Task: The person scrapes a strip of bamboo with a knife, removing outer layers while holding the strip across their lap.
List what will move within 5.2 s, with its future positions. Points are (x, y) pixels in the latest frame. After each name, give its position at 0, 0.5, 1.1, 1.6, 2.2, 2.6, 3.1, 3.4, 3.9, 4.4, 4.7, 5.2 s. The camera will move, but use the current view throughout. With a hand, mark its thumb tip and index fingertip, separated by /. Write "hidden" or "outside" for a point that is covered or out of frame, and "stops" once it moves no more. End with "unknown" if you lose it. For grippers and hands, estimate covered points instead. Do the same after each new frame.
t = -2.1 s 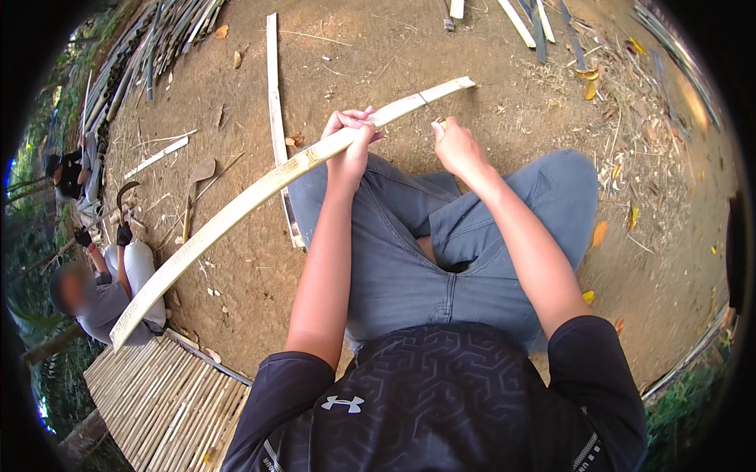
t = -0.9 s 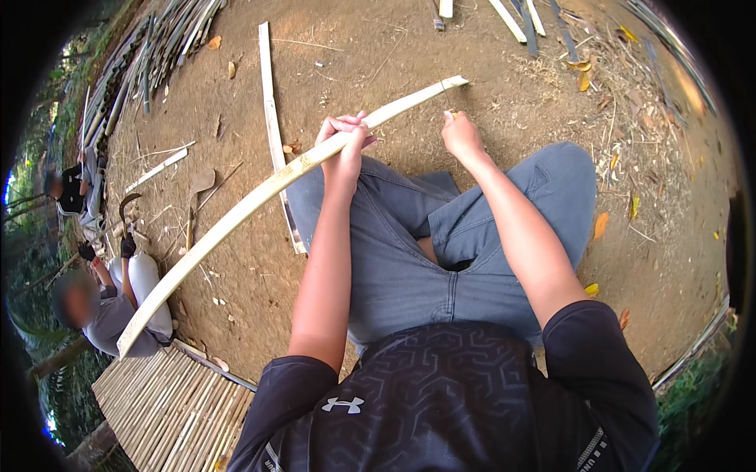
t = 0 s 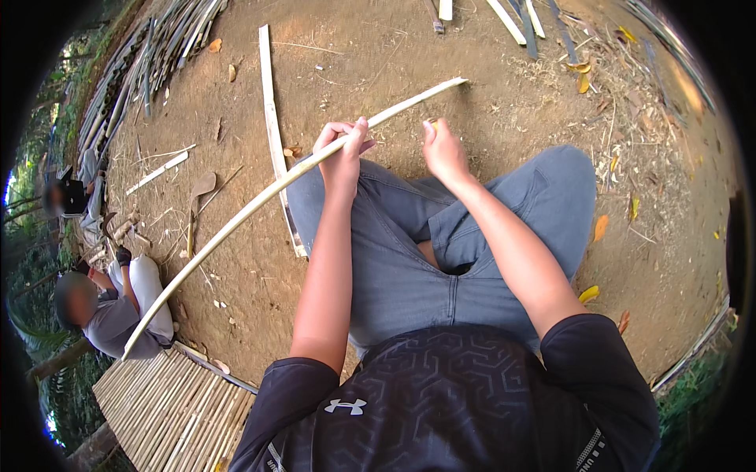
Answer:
knife with yellow handle: (430, 116) (461, 103) (413, 117) (422, 121) (408, 116) (424, 109) (429, 116) (419, 117) (408, 121) (410, 124) (406, 117) (423, 123)
left hand: (364, 121)/(359, 129) (365, 119)/(361, 127) (355, 122)/(360, 128) (356, 117)/(357, 130) (361, 122)/(355, 136) (358, 120)/(352, 135) (364, 123)/(357, 136) (362, 126)/(354, 139) stops
right hand: (432, 121)/(440, 129) (452, 113)/(455, 125) (423, 138)/(430, 147) (425, 132)/(434, 141) (421, 131)/(430, 138) (429, 125)/(436, 133) (434, 121)/(442, 129) (427, 124)/(435, 131) (420, 133)/(431, 146) stops

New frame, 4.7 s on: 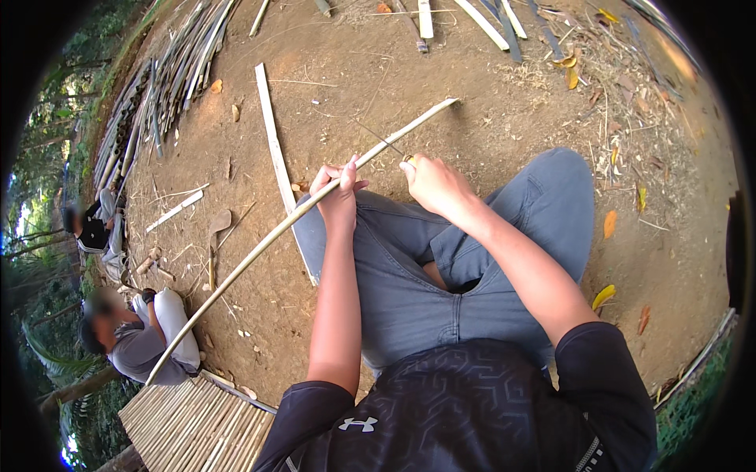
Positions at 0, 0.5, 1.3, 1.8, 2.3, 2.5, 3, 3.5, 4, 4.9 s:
long bamboo strip with dark skin: (306, 205) (306, 208) (305, 204) (302, 205) (309, 195) (312, 198) (315, 191) (320, 193) (319, 193) (314, 191)
knife with yellow handle: (392, 146) (410, 149) (452, 130) (447, 138) (403, 140) (378, 144) (384, 140) (396, 129) (417, 133) (418, 122)
left hand: (348, 162)/(342, 178) (351, 163)/(345, 178) (353, 157)/(348, 174) (344, 154)/(343, 172) (345, 149)/(346, 168) (351, 150)/(348, 173) (351, 149)/(348, 172) (359, 152)/(352, 174) (359, 151)/(351, 174) (350, 151)/(347, 172)
right hand: (410, 160)/(422, 171) (408, 163)/(419, 175) (443, 145)/(451, 158) (448, 145)/(456, 153) (415, 152)/(427, 169) (399, 155)/(418, 167) (393, 154)/(411, 161) (401, 144)/(419, 155) (416, 141)/(432, 148) (420, 131)/(437, 141)

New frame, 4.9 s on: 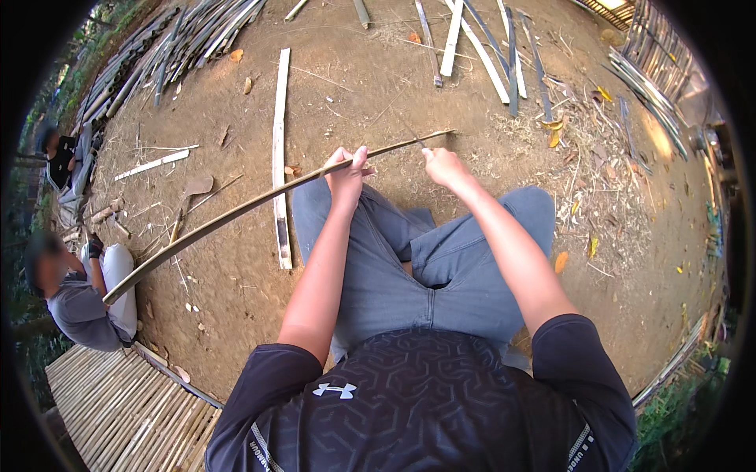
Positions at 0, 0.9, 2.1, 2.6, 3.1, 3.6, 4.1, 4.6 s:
long bamboo strip with dark skin: (319, 173) (319, 175) (310, 172) (320, 173) (321, 174) (319, 170) (324, 174) (342, 179)
knife with yellow handle: (421, 142) (438, 145) (445, 144) (436, 137) (428, 152) (424, 153) (440, 142) (439, 155)
left hand: (363, 148)/(353, 165) (365, 150)/(354, 165) (349, 140)/(349, 156) (360, 146)/(355, 163) (362, 146)/(357, 162) (359, 143)/(357, 158) (368, 151)/(367, 160) (388, 162)/(379, 169)
right hand: (422, 149)/(430, 162) (434, 152)/(441, 160) (445, 152)/(452, 160) (408, 133)/(416, 143) (405, 135)/(405, 141) (398, 137)/(397, 142) (411, 131)/(413, 136) (414, 141)/(415, 144)

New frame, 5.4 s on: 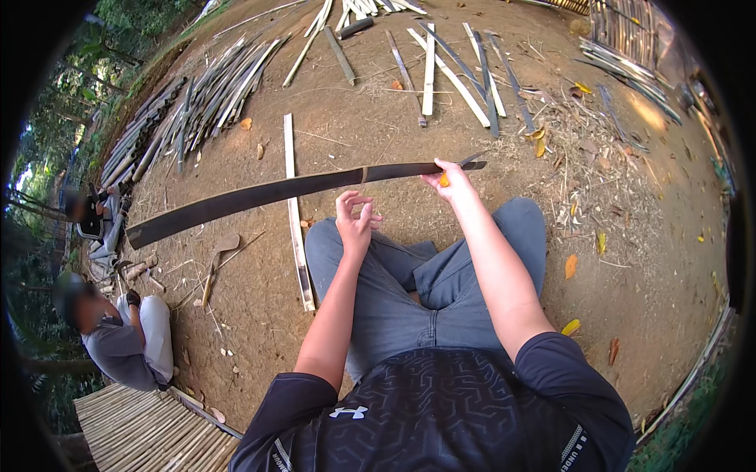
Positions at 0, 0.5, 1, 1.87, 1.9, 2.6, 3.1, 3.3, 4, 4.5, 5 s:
long bamboo strip with dark skin: (360, 175) (369, 183) (366, 199) (379, 226) stops
knife with yellow handle: (459, 165) (462, 168) (454, 162) (424, 205) (422, 208) (416, 214) (413, 217) (413, 207) (414, 201) (427, 200) (428, 204)
left hand: (368, 200)/(358, 191) (381, 207)/(365, 191) (355, 206)/(356, 192) (373, 224)/(374, 225) (374, 225)/(375, 226) (364, 221)/(368, 228) (370, 225)/(371, 231) stops
right hand: (436, 156)/(433, 160) (439, 161)/(434, 165) (432, 164)/(428, 168) (440, 217)/(446, 227) (438, 218)/(445, 229) (422, 223)/(435, 233) (426, 216)/(439, 228) (417, 211)/(430, 222) (415, 209)/(428, 219) (429, 204)/(440, 219) (436, 206)/(448, 218)

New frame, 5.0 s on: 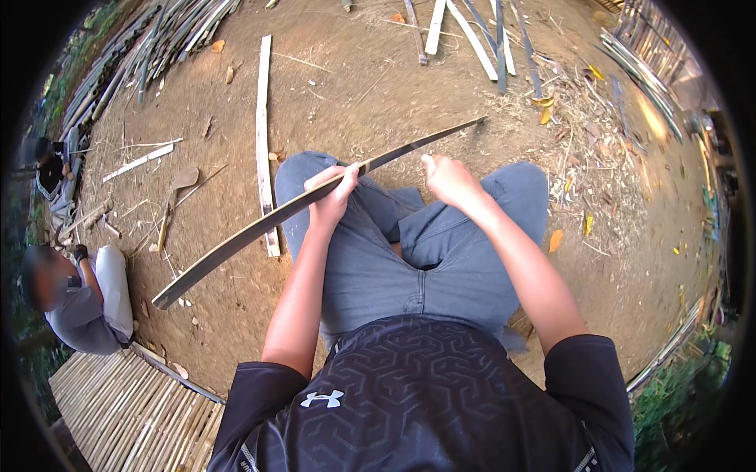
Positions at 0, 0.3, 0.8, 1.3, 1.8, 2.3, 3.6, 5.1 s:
knife with yellow handle: (423, 151) (433, 148) (461, 124) (445, 124) (442, 131) (407, 157) (398, 166) (444, 131)
left hand: (355, 168)/(355, 173) (355, 167)/(354, 173) (354, 169)/(354, 176) (349, 161)/(353, 168) (353, 161)/(356, 168) (349, 158)/(354, 164) (380, 182)/(368, 186) (374, 177)/(373, 179)
right hand: (433, 155)/(441, 169) (436, 153)/(444, 168) (468, 133)/(476, 145) (450, 142)/(452, 155) (448, 151)/(454, 157) (410, 166)/(422, 175) (414, 176)/(428, 186) (438, 132)/(440, 154)

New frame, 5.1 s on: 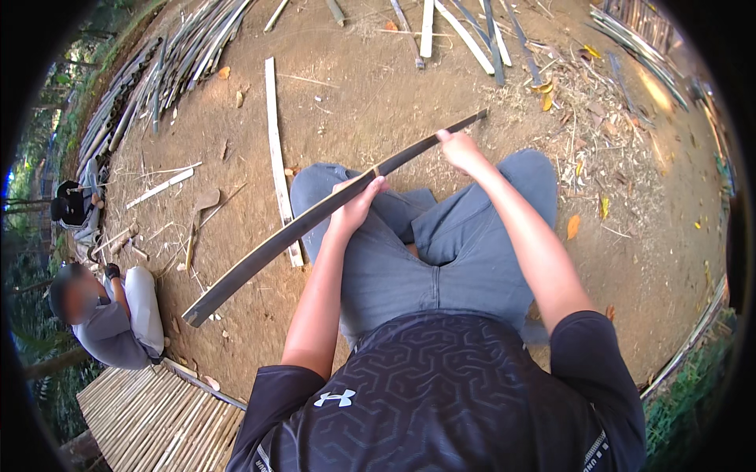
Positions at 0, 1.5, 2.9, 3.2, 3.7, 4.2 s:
long bamboo strip with dark skin: (376, 172) (341, 123) (350, 98) (365, 85) (365, 74) (363, 64)
knife with yellow handle: (441, 130) (435, 131) (406, 93) (410, 83) (407, 69) (401, 56)
left hand: (376, 183)/(377, 185) (240, 98)/(247, 99) (290, 11)/(309, 39) outside/(327, 15) outside/(329, 4) outside
right hand: (434, 132)/(440, 153) (415, 110)/(406, 120) (417, 103)/(427, 131) (420, 91)/(425, 123) (418, 74)/(426, 107) (415, 69)/(429, 99)

